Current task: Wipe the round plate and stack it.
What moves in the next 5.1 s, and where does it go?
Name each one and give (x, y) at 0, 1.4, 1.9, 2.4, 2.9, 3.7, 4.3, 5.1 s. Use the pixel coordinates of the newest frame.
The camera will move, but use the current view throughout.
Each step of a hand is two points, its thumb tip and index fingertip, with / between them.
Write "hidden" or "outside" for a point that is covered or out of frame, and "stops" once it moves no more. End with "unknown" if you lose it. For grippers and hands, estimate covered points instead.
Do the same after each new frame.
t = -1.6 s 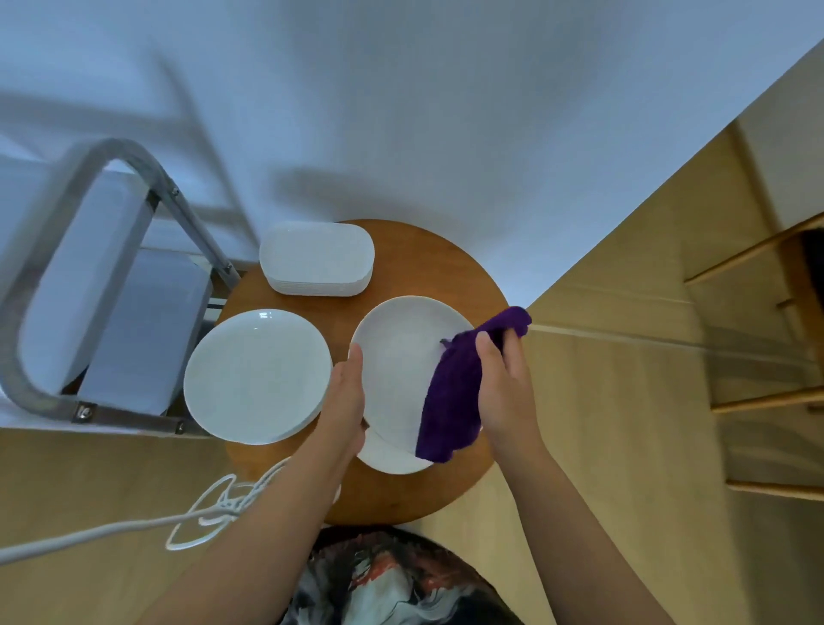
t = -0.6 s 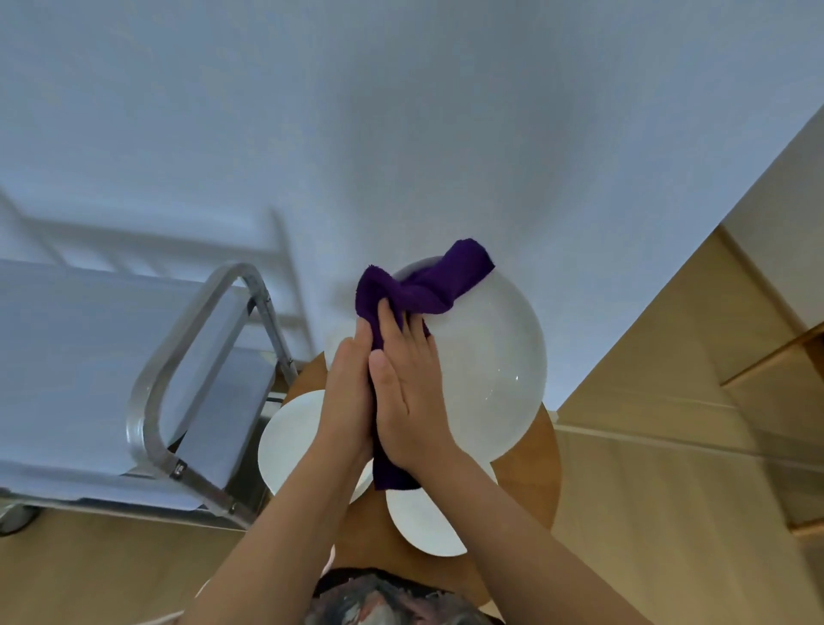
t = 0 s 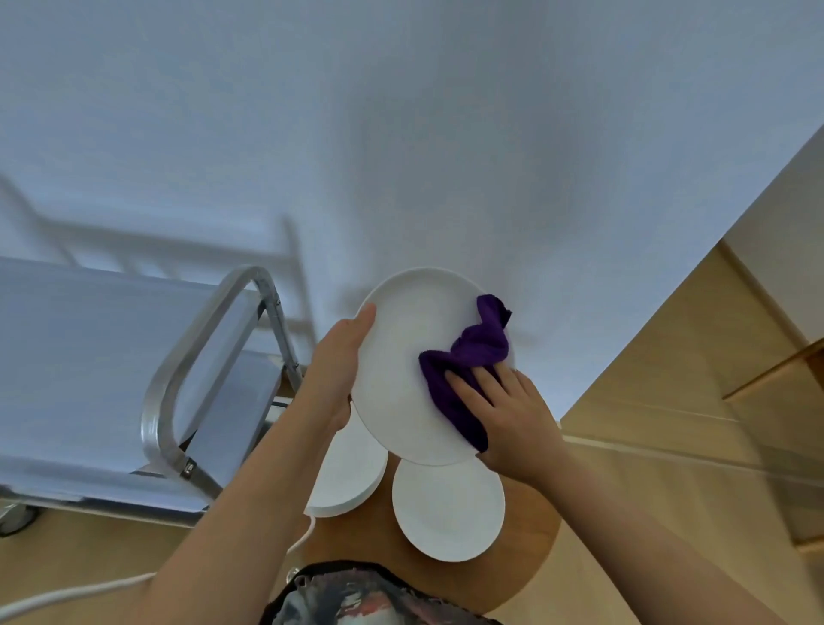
purple towel: (466, 361) (403, 383) (455, 440) (460, 340) (379, 389) (447, 362) (451, 350) (407, 357)
round white plate: (429, 366) (413, 362) (399, 375) (367, 380) (388, 427) (403, 310) (397, 329) (371, 339)
left hand: (370, 299)/(387, 317) (360, 312)/(374, 325) (317, 362)/(357, 382) (298, 312)/(294, 366) (350, 330)/(351, 389) (291, 290)/(327, 314) (332, 263)/(362, 272) (363, 294)/(375, 310)
right hand: (468, 442)/(455, 374) (385, 453)/(381, 404) (420, 381)/(423, 344) (450, 354)/(461, 275) (343, 440)/(362, 316) (449, 331)/(479, 319) (441, 340)/(473, 300) (386, 352)/(390, 331)

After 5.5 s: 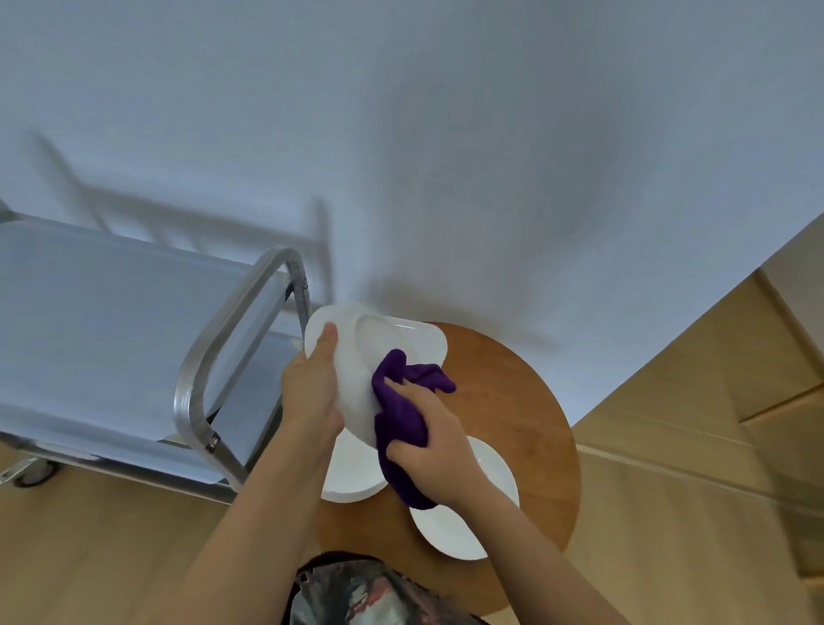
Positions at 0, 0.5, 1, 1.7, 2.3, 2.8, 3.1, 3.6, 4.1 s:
purple towel: (402, 419) (437, 442) (456, 452) (507, 472) (534, 480) (521, 431) (533, 388) (454, 373) (485, 394)
round white plate: (360, 374) (332, 395) (343, 426) (350, 445) stops
round white plate: (463, 505) (463, 505) (463, 505) (463, 505) (470, 492) (494, 440) (492, 414) (454, 369) (424, 388)
left hand: (329, 320)/(334, 335) (373, 440)/(369, 415) (381, 474)/(390, 444) (418, 499)/(411, 494) (433, 455)/(436, 475) (447, 389)/(468, 398) (431, 360)/(458, 370) (369, 316)/(412, 345) (354, 310)/(384, 339)
right hand: (381, 442)/(378, 380) (419, 427)/(438, 405) (445, 427)/(461, 411) (497, 450)/(511, 434) (521, 456)/(533, 442) (505, 407)/(543, 385) (477, 362)/(513, 333) (391, 402)/(373, 358) (457, 453)/(446, 422)

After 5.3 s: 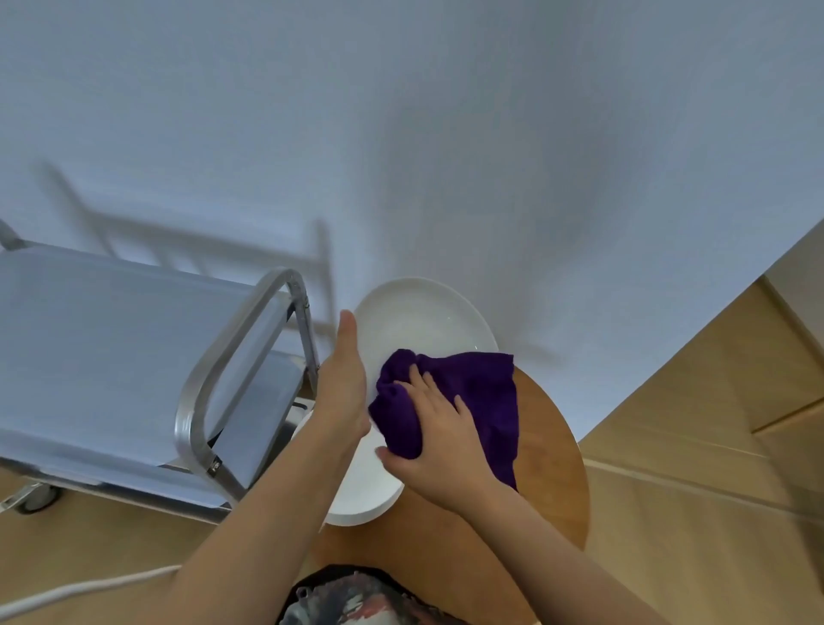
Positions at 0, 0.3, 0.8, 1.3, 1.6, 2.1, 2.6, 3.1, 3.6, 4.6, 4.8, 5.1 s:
purple towel: (457, 399) (445, 369) (495, 447) (417, 355) (465, 353) (499, 383) (500, 382) (512, 414) (471, 357) (510, 375) (476, 344) (472, 381)
round white plate: (422, 358) (414, 331) (415, 358) (401, 423) (392, 395) (446, 333) (429, 394) (433, 398) (424, 391) (402, 372) (414, 371) (448, 348)
left hand: (348, 306)/(377, 334) (370, 281)/(402, 307) (325, 331)/(345, 349) (392, 337)/(390, 359) (364, 296)/(344, 352) (351, 296)/(399, 322) (376, 315)/(417, 321) (392, 335)/(406, 331) (419, 323)/(433, 332) (349, 317)/(382, 311) (380, 311)/(398, 308) (452, 366)/(474, 387)
right hand: (370, 442)/(390, 369) (416, 388)/(430, 364) (499, 368)/(492, 372) (393, 410)/(412, 278) (426, 380)/(443, 289) (500, 332)/(492, 336) (476, 360)/(478, 356) (522, 381)/(503, 372) (448, 363)/(417, 354) (532, 341)/(473, 341) (470, 327)/(446, 336) (477, 344)/(422, 352)

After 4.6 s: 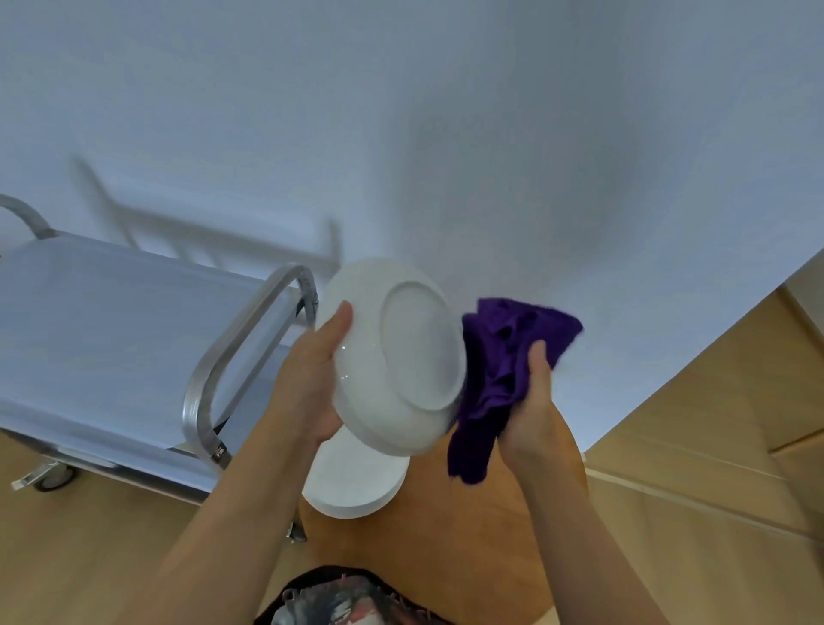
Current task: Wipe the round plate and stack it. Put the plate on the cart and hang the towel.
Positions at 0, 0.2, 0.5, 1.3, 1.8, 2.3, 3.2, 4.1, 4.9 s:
purple towel: (500, 367) (467, 336) (460, 373) (502, 402) (465, 424) (442, 438) (433, 503) (447, 507) (447, 507)
round white plate: (390, 356) (401, 355) (430, 334) (398, 415) (368, 430) (346, 432) (351, 443) (344, 439) (246, 501)
stack of round white plates: (354, 492) (354, 492) (354, 492) (354, 492) (354, 492) (354, 492) (354, 492) (354, 470) (270, 515)
left hand: (348, 307)/(382, 304) (378, 302)/(397, 301) (446, 359)/(465, 379) (316, 412)/(322, 401) (291, 428)/(306, 423) (292, 433)/(302, 441) (306, 425)/(295, 419) (305, 416)/(322, 411) (186, 464)/(202, 469)
right hand: (525, 337)/(469, 336) (464, 321)/(444, 332) (471, 339)/(419, 346) (460, 405)/(467, 405) (431, 424)/(448, 436) (419, 423)/(421, 450) (416, 436)/(438, 438) (407, 421)/(380, 427) (341, 428)/(309, 443)

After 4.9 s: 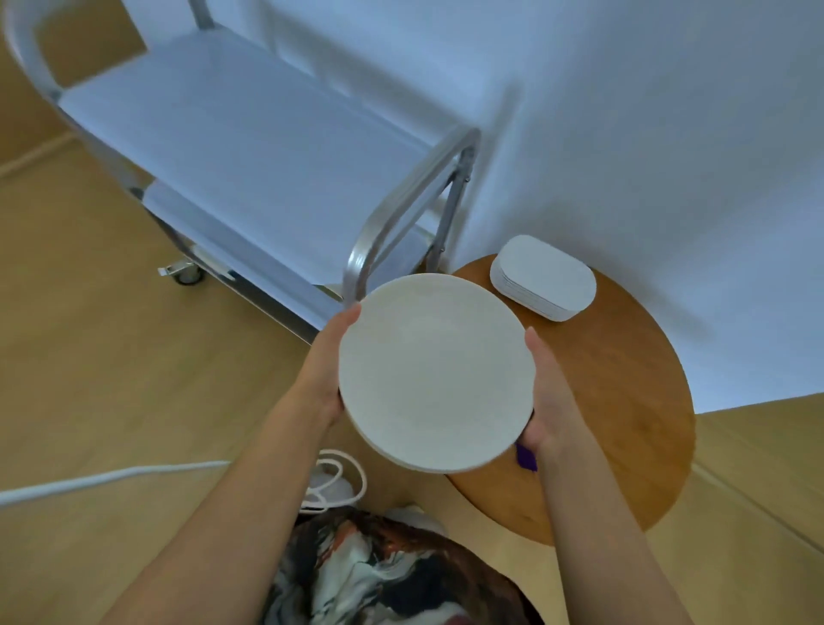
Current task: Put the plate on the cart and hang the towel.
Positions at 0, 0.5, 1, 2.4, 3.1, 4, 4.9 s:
round white plate: (436, 370) (184, 281) (122, 149) (187, 48) (184, 41) stops
stack of round white plates: (436, 387) (234, 314) (163, 193) (200, 80) (194, 74) stops
left hand: (377, 313)/(393, 324) (123, 211)/(146, 218) (46, 88)/(90, 100) (164, 18)/(178, 26) (195, 14)/(200, 10) (470, 239)/(475, 238) (512, 251)/(493, 245)
right hand: (524, 330)/(481, 332) (271, 244)/(259, 255) (213, 120)/(188, 129) (253, 54)/(239, 56) (278, 89)/(275, 95) (470, 303)/(474, 318) (591, 295)/(595, 305)

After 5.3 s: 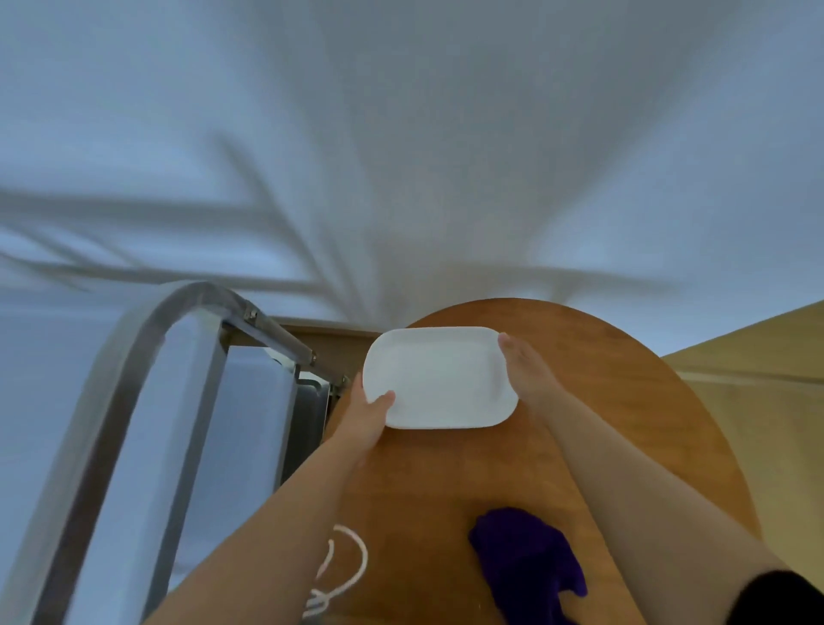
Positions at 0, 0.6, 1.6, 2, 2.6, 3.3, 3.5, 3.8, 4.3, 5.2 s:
purple towel: (525, 564) (525, 564) (525, 564) (525, 564) (525, 564) (525, 564) (525, 564) (525, 564) (525, 564) (450, 544)
stack of white rectangular plates: (439, 378) (443, 410) outside outside outside outside outside outside outside hidden
left hand: (390, 385)/(369, 369) (383, 426)/(375, 407) outside outside outside outside outside outside outside (411, 591)/(409, 555)
right hand: (503, 332)/(499, 337) (509, 350)/(501, 368) outside outside (0, 414)/(47, 417) (30, 413)/(83, 409) outside/(18, 409) outside outside (449, 581)/(460, 521)

